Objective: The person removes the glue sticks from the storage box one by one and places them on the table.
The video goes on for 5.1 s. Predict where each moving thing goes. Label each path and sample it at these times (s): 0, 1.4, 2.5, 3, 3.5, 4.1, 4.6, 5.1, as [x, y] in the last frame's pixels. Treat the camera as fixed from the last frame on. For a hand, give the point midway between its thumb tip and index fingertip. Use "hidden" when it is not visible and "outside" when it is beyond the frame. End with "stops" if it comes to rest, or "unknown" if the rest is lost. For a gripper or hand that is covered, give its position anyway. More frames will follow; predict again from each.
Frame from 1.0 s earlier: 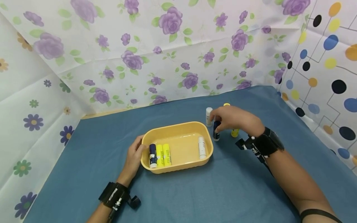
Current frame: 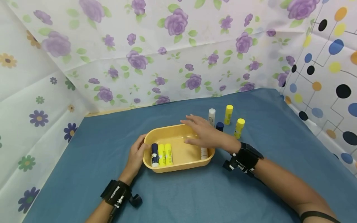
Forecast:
yellow glue stick: [168, 154] [168, 154] [168, 154] [168, 154] [157, 148] [129, 126] [115, 129] [118, 133]
left hand: [149, 138] [137, 136] [139, 122] [160, 146] [159, 136] [127, 120] [114, 124] [119, 129]

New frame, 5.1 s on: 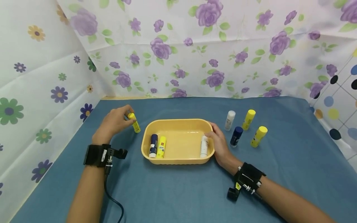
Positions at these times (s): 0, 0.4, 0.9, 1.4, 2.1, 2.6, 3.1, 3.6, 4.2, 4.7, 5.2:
yellow glue stick: [162, 147] [162, 147] [162, 147] [162, 147] [162, 147] [162, 147] [162, 147] [162, 147] [169, 149] [174, 150] [177, 149]
left hand: [134, 118] [135, 120] [136, 119] [134, 115] [149, 111] [167, 125] [170, 134] [169, 140] [169, 142] [173, 143] [176, 146]

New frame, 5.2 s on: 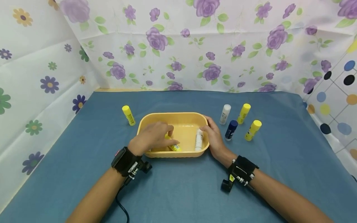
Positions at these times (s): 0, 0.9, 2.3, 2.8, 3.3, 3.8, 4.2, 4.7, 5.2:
yellow glue stick: [172, 143] [172, 140] [150, 128] [121, 123] [116, 128] [119, 135] stops
left hand: [172, 140] [175, 138] [152, 122] [124, 116] [118, 123] [119, 127] [120, 128] [125, 126] [141, 121]

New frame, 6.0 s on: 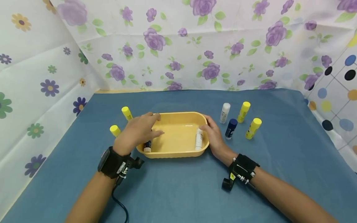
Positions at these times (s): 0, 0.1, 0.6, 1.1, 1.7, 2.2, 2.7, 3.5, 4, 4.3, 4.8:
dark blue glue stick: [148, 146] [148, 146] [146, 150] [150, 148] [155, 142] [154, 142] [154, 142] [155, 139] [153, 137] [154, 134] [151, 133]
left hand: [160, 127] [160, 128] [158, 132] [154, 135] [158, 138] [158, 138] [159, 136] [163, 132] [160, 129] [158, 127] [154, 127]

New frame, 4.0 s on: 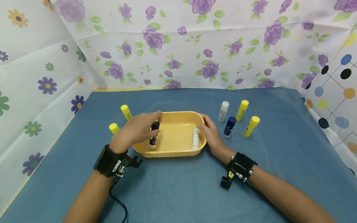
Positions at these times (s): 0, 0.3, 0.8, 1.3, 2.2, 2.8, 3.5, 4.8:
dark blue glue stick: [154, 134] [155, 131] [152, 130] [149, 128] [144, 125] [143, 124] [140, 120] [128, 112]
left hand: [160, 128] [158, 125] [154, 125] [150, 124] [145, 121] [143, 120] [140, 117] [129, 108]

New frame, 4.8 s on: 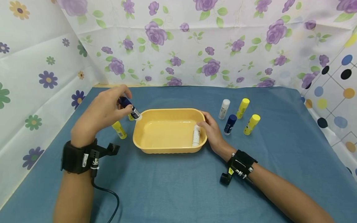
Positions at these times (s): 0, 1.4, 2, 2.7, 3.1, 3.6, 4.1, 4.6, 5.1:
dark blue glue stick: [131, 108] [122, 106] [117, 106] [113, 106] stops
left hand: [131, 104] [121, 100] [117, 100] [113, 101] [113, 102] [113, 103] stops

